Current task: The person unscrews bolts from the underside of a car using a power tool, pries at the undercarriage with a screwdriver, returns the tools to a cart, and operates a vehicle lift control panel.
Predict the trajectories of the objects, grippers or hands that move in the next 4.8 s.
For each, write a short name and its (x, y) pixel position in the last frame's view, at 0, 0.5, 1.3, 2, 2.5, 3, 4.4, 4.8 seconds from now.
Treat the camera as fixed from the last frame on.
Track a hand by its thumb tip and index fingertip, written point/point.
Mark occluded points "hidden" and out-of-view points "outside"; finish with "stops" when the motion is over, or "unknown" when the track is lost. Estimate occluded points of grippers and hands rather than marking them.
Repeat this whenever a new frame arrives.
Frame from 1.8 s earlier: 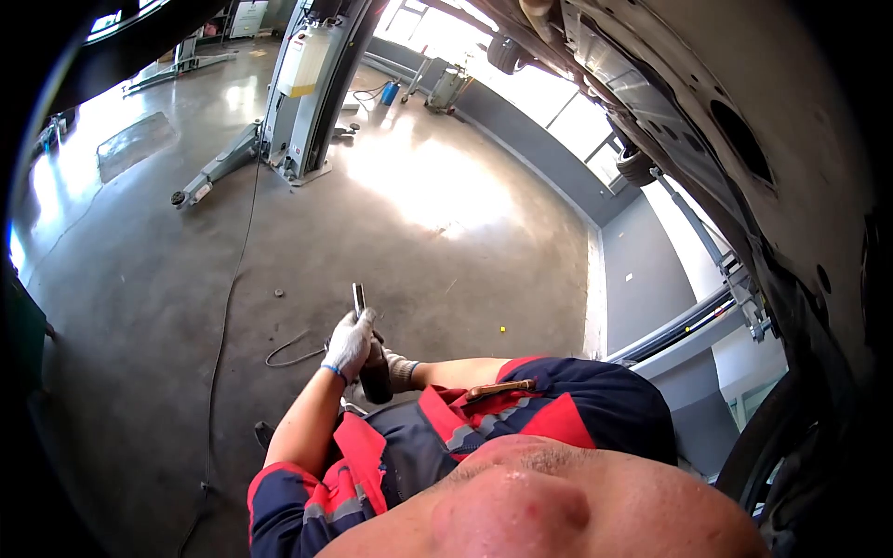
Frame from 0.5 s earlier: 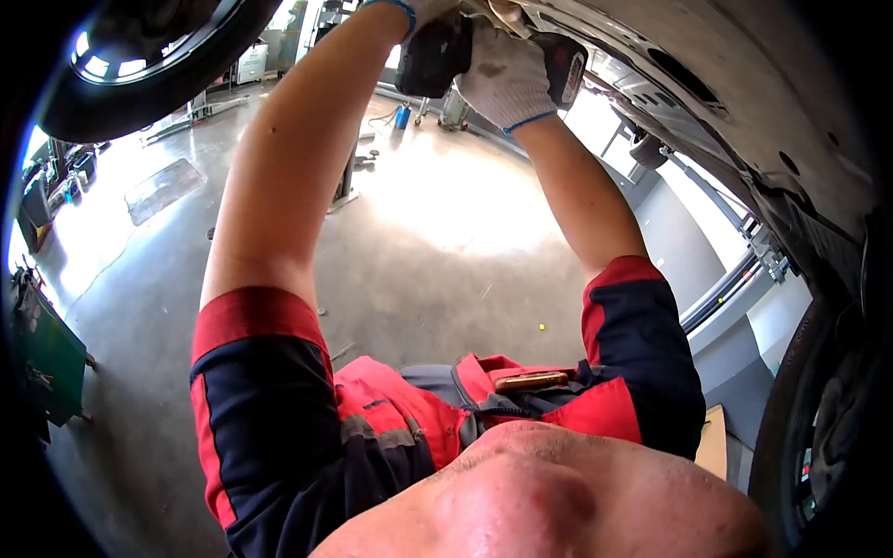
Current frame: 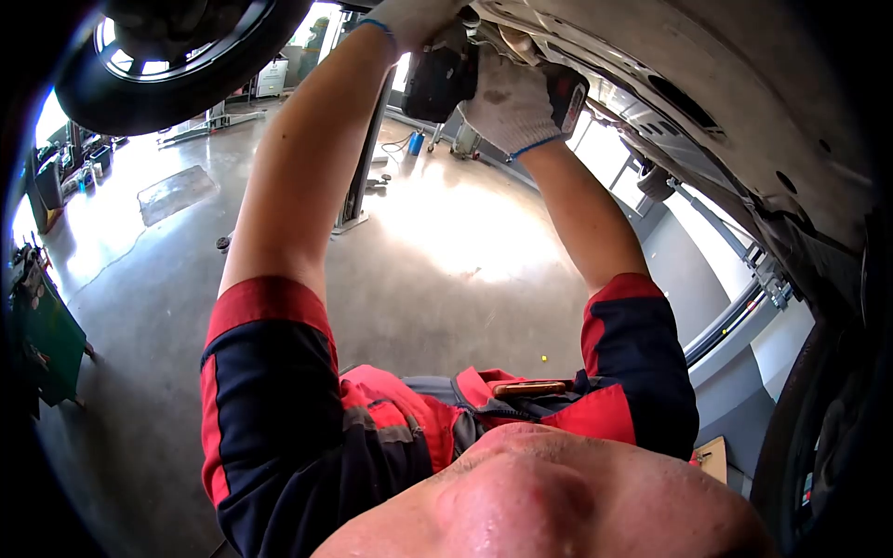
cordless impact wrench: (444, 78) (438, 72) (353, 335) (281, 439) (155, 415) (68, 357) hidden hidden
chrome deep socket: hidden hidden (297, 276) (222, 442) (118, 419) (46, 380) hidden hidden
left hand: outside/(470, 4) outside (316, 282)/(325, 290) (231, 434)/(240, 436) (122, 407)/(129, 411) (48, 370)/(53, 368) unknown
right hand: (474, 89)/(490, 55) (467, 86)/(484, 59) (368, 336)/(348, 308) (278, 438)/(270, 436) (165, 417)/(145, 416) (72, 348)/(63, 359) unknown

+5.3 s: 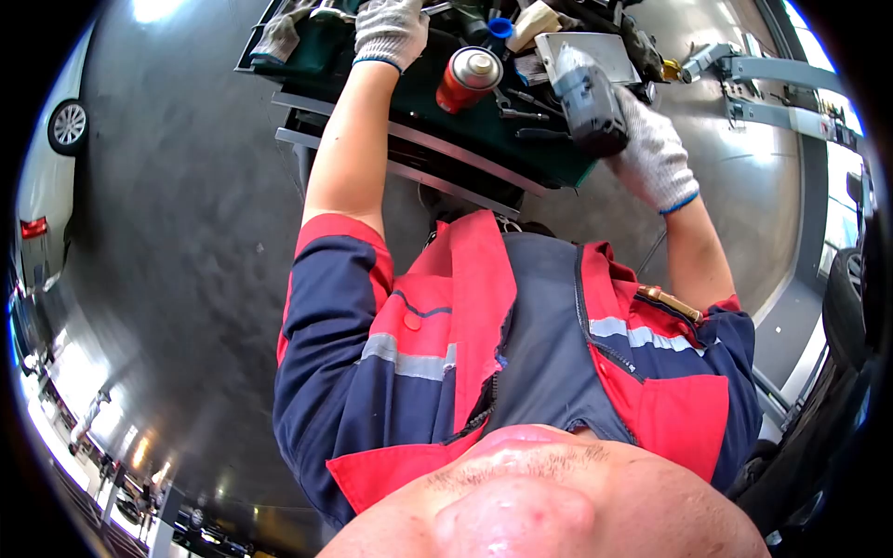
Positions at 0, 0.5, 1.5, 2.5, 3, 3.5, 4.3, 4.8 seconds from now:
cordless impact wrench: (589, 105) outside hidden hidden hidden hidden hidden hidden
red spray can: (467, 80) (467, 80) (361, 143) (343, 239) (343, 239) (343, 239) (332, 220) (328, 251)
long green-handled screwdriver: hidden hidden hidden (674, 283) (617, 267) (445, 111) hidden hidden
left hand: (425, 11)/(419, 3) (353, 71)/(352, 69) (477, 200)/(470, 177) (557, 227)/(539, 222) (451, 371)/(441, 372) (396, 344)/(392, 346) (338, 222)/(330, 229) (331, 254)/(328, 250)
right hand: (603, 136)/(609, 86) outside (585, 117)/(563, 41) (664, 302)/(664, 293) (620, 294)/(620, 271) (451, 129)/(464, 92) (482, 71)/(487, 55) (452, 89)/(460, 74)

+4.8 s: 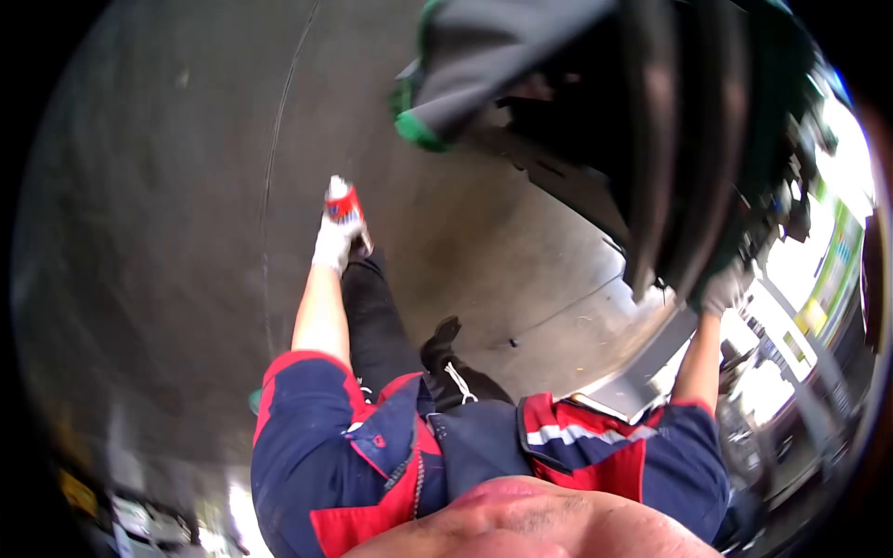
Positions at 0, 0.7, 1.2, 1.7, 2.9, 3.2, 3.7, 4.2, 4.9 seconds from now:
red spray can: (343, 206) (784, 350) (828, 223) hidden hidden hidden hidden hidden hidden
long green-handled screwdriver: hidden (779, 314) (661, 407) (668, 544) outside outside (610, 553) (600, 495) (627, 473)
left hand: (363, 224)/(351, 207) (757, 379)/(790, 317) (807, 246)/(831, 196) (779, 481)/(793, 482) (659, 531)/(660, 535) (660, 516)/(659, 520) (643, 520)/(644, 522) (649, 485)/(652, 485) (707, 474)/(713, 474)
right hand: (736, 265)/(743, 261) (764, 321)/(775, 324) (656, 411)/(657, 410) (656, 545)/(665, 543) outside (626, 556)/(630, 554) (608, 553)/(611, 551) (593, 497)/(598, 496) (623, 472)/(626, 475)

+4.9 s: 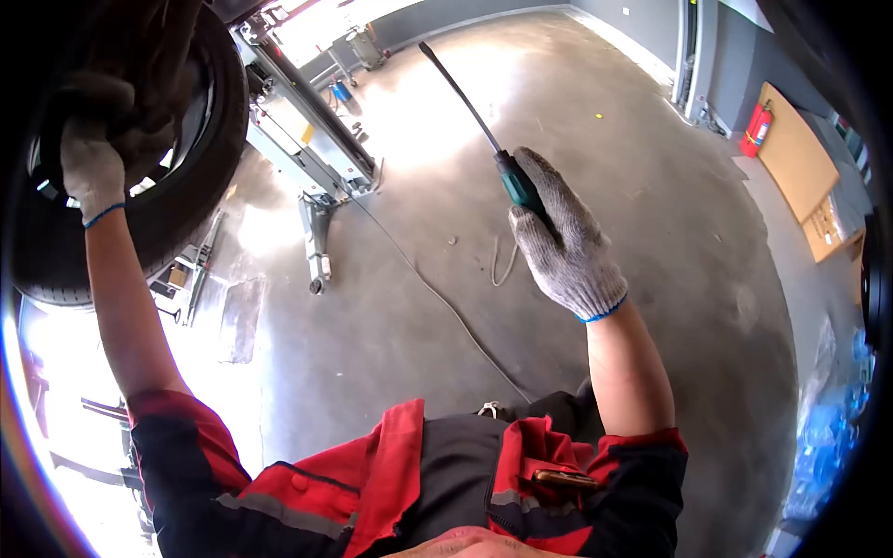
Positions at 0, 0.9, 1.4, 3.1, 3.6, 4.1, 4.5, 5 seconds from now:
long green-handled screwdriver: (509, 167) outside outside hidden hidden outside stops
left hand: (96, 113)/(88, 105) (67, 149)/(48, 170) (72, 133)/(56, 148) unknown
right hand: (522, 212)/(525, 154) outside outside unknown

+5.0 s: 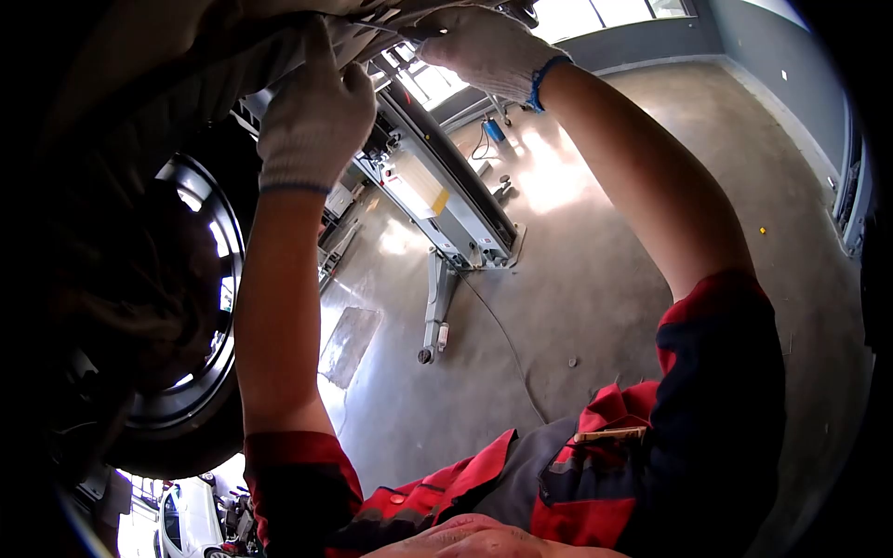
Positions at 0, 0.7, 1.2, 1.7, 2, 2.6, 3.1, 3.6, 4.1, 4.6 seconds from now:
long green-handled screwdriver: (413, 33) (420, 82) (325, 142) (322, 46) (330, 78) (454, 39) (537, 23) (640, 326) (697, 451) (642, 539)
left hand: (352, 73)/(319, 46) (311, 48)/(300, 28) (300, 68)/(301, 35) (314, 69)/(307, 27) (314, 63)/(305, 20) (326, 47)/(316, 31) (348, 48)/(324, 31) (330, 25)/(331, 43) (431, 32)/(442, 57) (507, 437)/(509, 430)
right hand: (441, 58)/(443, 53) (444, 110)/(447, 97) (313, 165)/(330, 139) (265, 159)/(271, 123) (311, 137)/(322, 114) (465, 52)/(475, 43) (559, 56)/(557, 32) (644, 341)/(650, 338) (683, 472)/(687, 470) (624, 552)/(628, 552)

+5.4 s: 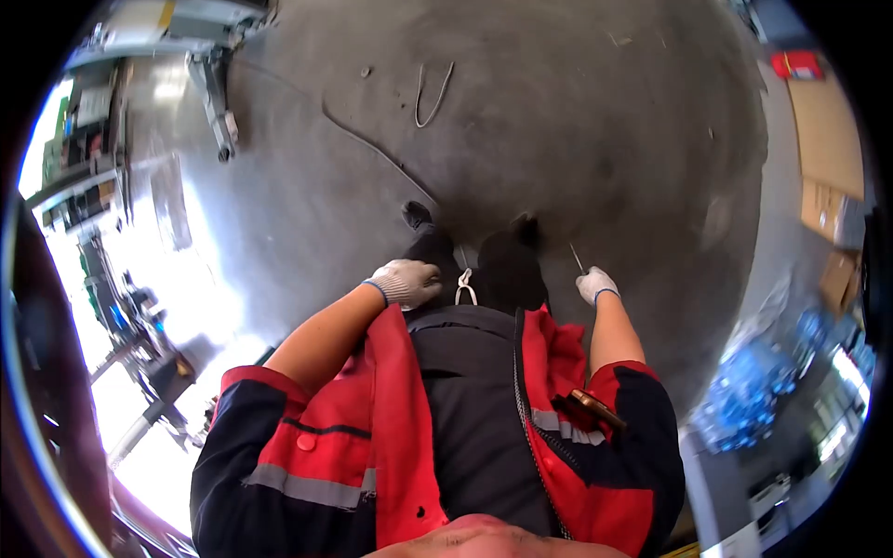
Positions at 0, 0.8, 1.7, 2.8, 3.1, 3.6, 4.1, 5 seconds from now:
long green-handled screwdriver: (580, 266) (321, 212) (366, 202) (349, 161) (367, 170) (353, 182) (421, 233) hidden
bent U-shaped metal strip: (431, 100) (431, 100) (418, 90) (394, 158) (394, 159) (418, 143) (378, 242) hidden
left hand: (436, 286)/(432, 274) (337, 208)/(329, 190) (374, 202)/(359, 202) (338, 169)/(341, 167) (381, 170)/(382, 166) (377, 177)/(389, 170) (436, 243)/(429, 243) (441, 230)/(439, 237)
right hand: (579, 278)/(586, 275) (328, 200)/(333, 200) (366, 81)/(369, 76) (359, 139)/(365, 138) (379, 168)/(380, 163) (445, 172)/(431, 159) outside unknown

